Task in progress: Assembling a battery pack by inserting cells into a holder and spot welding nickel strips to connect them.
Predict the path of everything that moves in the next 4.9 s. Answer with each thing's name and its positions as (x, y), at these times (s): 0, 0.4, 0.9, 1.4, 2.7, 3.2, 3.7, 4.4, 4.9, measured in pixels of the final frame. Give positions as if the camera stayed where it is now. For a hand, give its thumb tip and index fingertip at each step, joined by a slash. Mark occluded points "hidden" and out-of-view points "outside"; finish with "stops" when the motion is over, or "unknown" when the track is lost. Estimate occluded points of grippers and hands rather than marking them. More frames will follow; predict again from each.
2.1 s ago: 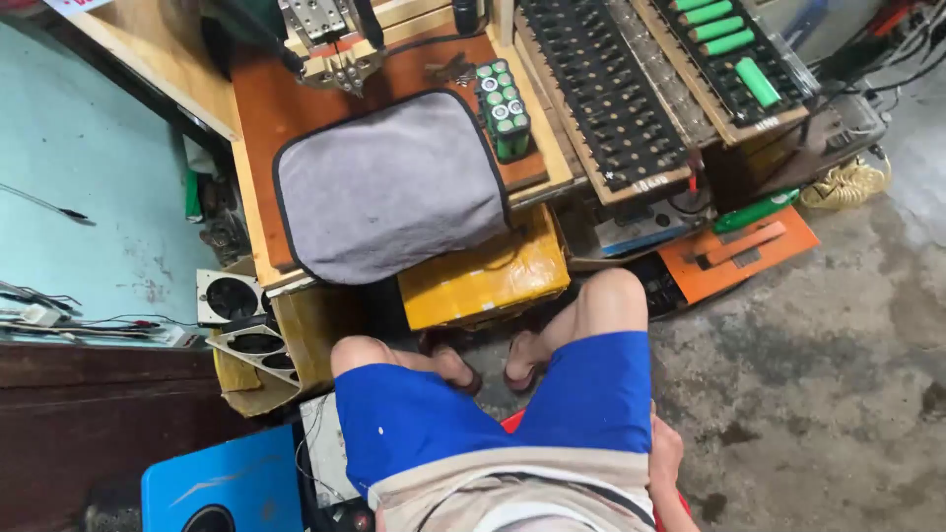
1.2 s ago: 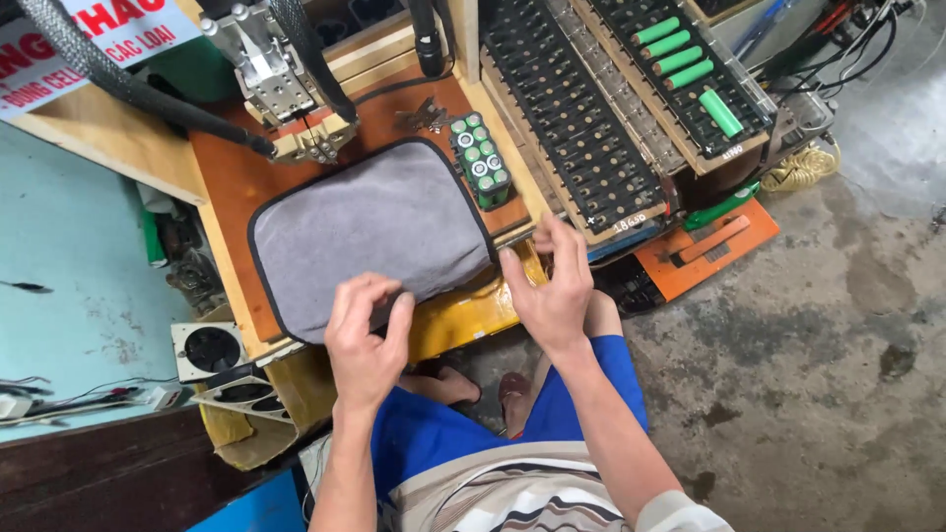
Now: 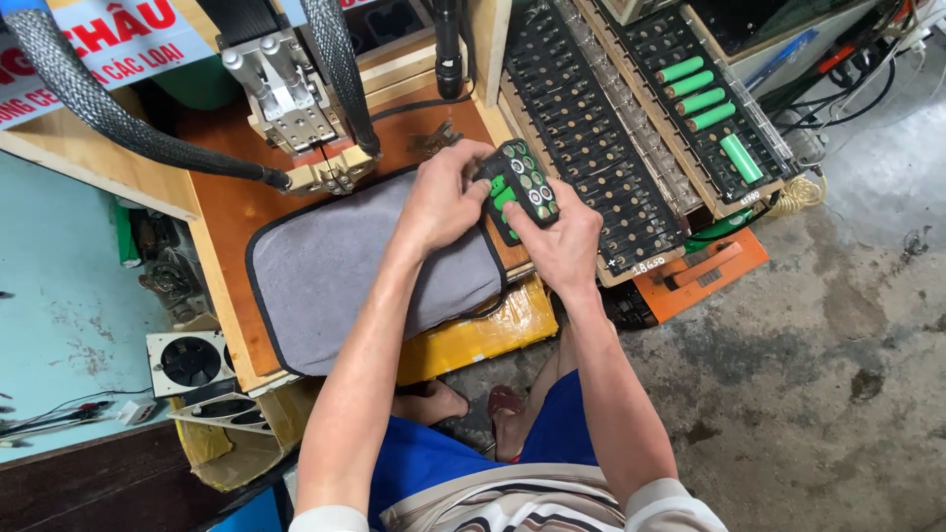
battery pack of green cells in black holder: (516, 189) (536, 216) (485, 261) (422, 269) (389, 265) (387, 263) (387, 263) (364, 211) (368, 206)
black plastic cell holder cap: (529, 180) (550, 186) (489, 232) (424, 243) (387, 259) (385, 258) (385, 258) (363, 206) (367, 201)
green cylindrical battery cell: hidden hidden hidden hidden (365, 256) (365, 255) (365, 255) (343, 203) (346, 200)
grey cloth with black trim: (372, 272) (372, 272) (372, 272) (372, 272) (372, 272) (372, 272) (372, 272) (368, 255) (359, 258)
left hand: (486, 184)/(493, 155) (490, 245)/(488, 183) (434, 284)/(437, 241) (368, 294)/(367, 260) (369, 297)/(348, 250) (378, 294)/(354, 247) (389, 296)/(340, 234) (360, 234)/(337, 205) (362, 230)/(327, 187)
right hand: (510, 205)/(534, 186) (557, 219)/(541, 229) (508, 235)/(482, 254) (420, 280)/(413, 235) (476, 167)/(473, 155) (431, 152)/(445, 120) (437, 139)/(445, 119) (384, 225)/(390, 173) (388, 221)/(401, 168)

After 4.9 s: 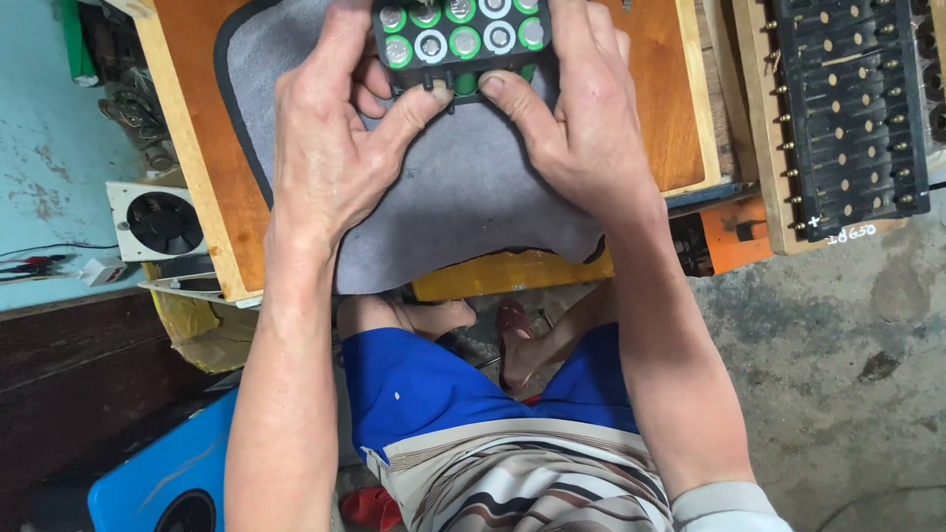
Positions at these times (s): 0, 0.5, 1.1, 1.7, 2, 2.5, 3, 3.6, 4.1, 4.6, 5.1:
battery pack of green cells in black holder: (463, 35) (474, 82) (480, 124) stops
black plastic cell holder cap: (463, 25) (473, 76) (480, 114) stops
green cylindrical battery cell: (426, 13) (438, 63) (447, 104) stops
H-shaped nickel strip: hidden hidden outside outside outside (558, 120) (445, 142) (447, 123) (433, 125) (443, 128) (444, 128)
left hand: (440, 83)/outside (461, 135)/(428, 57) (463, 177)/(440, 107) (466, 174)/(435, 108) (472, 183)/(437, 108) (344, 129)/(335, 57) (423, 158)/(414, 120) (420, 128)/(416, 87) (417, 180)/(411, 115) (417, 166)/(428, 129) (422, 168)/(429, 131)
right hand: (490, 74)/outside (508, 111)/(519, 22) (621, 60)/outside outside outside (575, 152)/(593, 108) (463, 181)/(476, 156) (487, 140)/(467, 125) (460, 151)/(447, 130) (468, 152)/(456, 121) (469, 157)/(456, 125)

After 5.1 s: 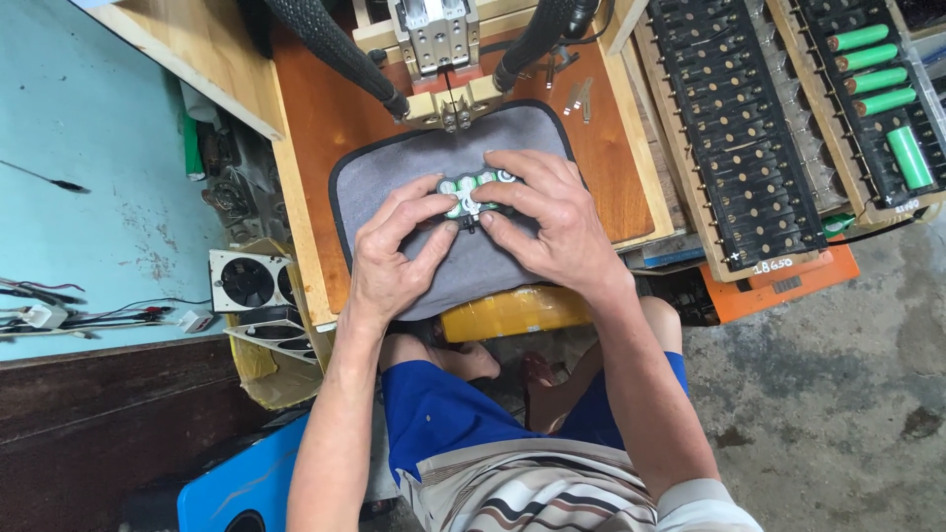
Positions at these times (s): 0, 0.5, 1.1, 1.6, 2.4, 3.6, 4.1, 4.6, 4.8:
black plastic cell holder cap: (480, 191) (480, 191) (480, 191) (489, 190) (491, 189) (606, 144) stops
green cylindrical battery cell: (467, 183) (467, 183) (467, 184) (468, 184) (469, 184) (470, 186) (475, 184) (347, 206) (352, 205)
H-shaped nickel strip: (466, 198) (469, 194) (455, 203) (594, 161) (604, 152) stops
left hand: (453, 222)/(457, 200) (450, 222)/(454, 198) (454, 227)/(434, 172) (479, 239)/(455, 176) (482, 235)/(461, 168) (482, 194)/(477, 159) (481, 186)/(483, 173) (296, 199)/(314, 171) (342, 233)/(348, 221)
right hand: (481, 215)/(473, 197) (482, 229)/(499, 162) (463, 227)/(470, 215) (604, 168)/(607, 157) (500, 208)/(499, 138) (600, 158)/(653, 119) stops

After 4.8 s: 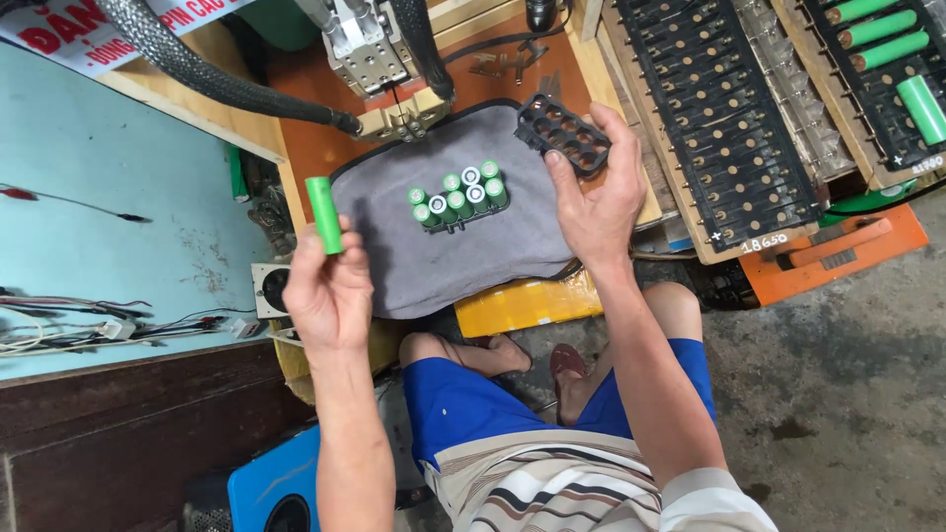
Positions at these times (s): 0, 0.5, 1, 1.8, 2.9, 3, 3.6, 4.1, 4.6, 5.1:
black plastic cell holder cap: (563, 136) (560, 135) (558, 135) (558, 135) (443, 190) (441, 192) (441, 189) (439, 190) stops
green cylindrical battery cell: (325, 216) (377, 159) (421, 181) (434, 187) (424, 188) stops
left hand: (317, 242)/(323, 230) (384, 166)/(340, 131) (423, 190)/(402, 162) (422, 193)/(438, 177) (432, 228)/(410, 176) (431, 225)/(414, 176) (417, 214)/(407, 174) (412, 215)/(402, 176) (417, 219)/(409, 177) (392, 204)/(405, 175)
right hand: (555, 151)/(597, 105) (556, 148)/(596, 105) (548, 150)/(591, 112) (548, 151)/(588, 112) (458, 217)/(447, 153) (458, 217)/(445, 160) (462, 212)/(443, 162) (450, 218)/(434, 166) (446, 212)/(436, 170) (446, 202)/(431, 168)

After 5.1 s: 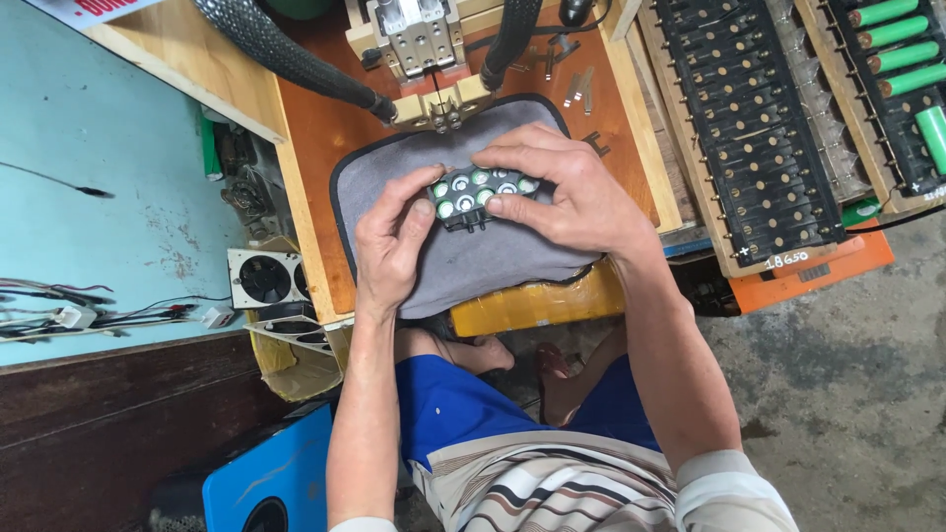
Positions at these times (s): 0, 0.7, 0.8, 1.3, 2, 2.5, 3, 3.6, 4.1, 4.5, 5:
battery pack of green cells in black holder: (480, 197) (482, 194) (481, 193) (485, 195) (483, 194) (483, 183) (513, 225) (499, 229) (496, 220) (488, 217) (484, 217)
black plastic cell holder cap: (480, 189) (483, 188) (483, 187) (493, 190) (489, 189) (485, 168) (517, 195) (503, 199) (498, 189) (491, 185) (486, 184)
green cylindrical battery cell: (460, 183) (459, 183) (459, 183) (462, 184) (466, 184) (469, 160) hidden hidden hidden hidden hidden
left hand: (423, 200)/(438, 169) (433, 205)/(444, 176) (436, 205)/(444, 175) (495, 206)/(499, 170) (469, 234)/(453, 161) (475, 220)/(460, 153) (488, 223)/(481, 188) (465, 218)/(473, 207) (464, 228)/(465, 190) (455, 216)/(465, 195) (451, 215)/(459, 195)
right hand: (485, 202)/(473, 164) (497, 209)/(488, 149) (520, 208)/(509, 148) (533, 211)/(534, 134) (536, 201)/(517, 161) (504, 230)/(486, 162) (525, 271)/(512, 189) (546, 276)/(523, 188) (539, 272)/(532, 171) (542, 262)/(537, 168) (540, 256)/(533, 169)

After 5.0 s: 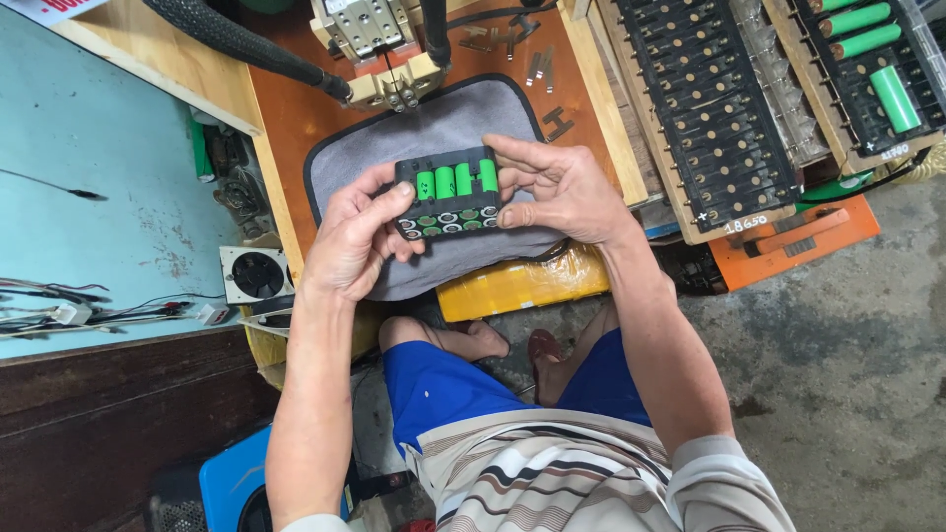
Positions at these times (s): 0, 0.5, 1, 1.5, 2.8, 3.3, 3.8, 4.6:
battery pack of green cells in black holder: (448, 194) (450, 166) (441, 178) (451, 184) (451, 184) (451, 184) (450, 150) (451, 158)
green cylindrical battery cell: hidden (429, 145) (417, 168) (427, 174) (427, 174) (427, 174) (426, 140) (427, 146)
H-shaped nickel strip: (557, 123) (557, 123) (557, 123) (557, 123) hidden (577, 133) (536, 161) (528, 194)
left hand: (410, 190)/(420, 172) (425, 194)/(416, 143) (432, 212)/(409, 153) (428, 214)/(368, 145) (563, 378)/(539, 389) (435, 237)/(377, 166) (446, 184)/(420, 132) (432, 220)/(400, 120)
right hand: (502, 228)/(490, 144) (489, 182)/(484, 146) (476, 189)/(472, 135) (574, 112)/(572, 93) (570, 141)/(556, 143) (595, 135)/(597, 129) (539, 170)/(542, 161) (537, 202)/(529, 197)

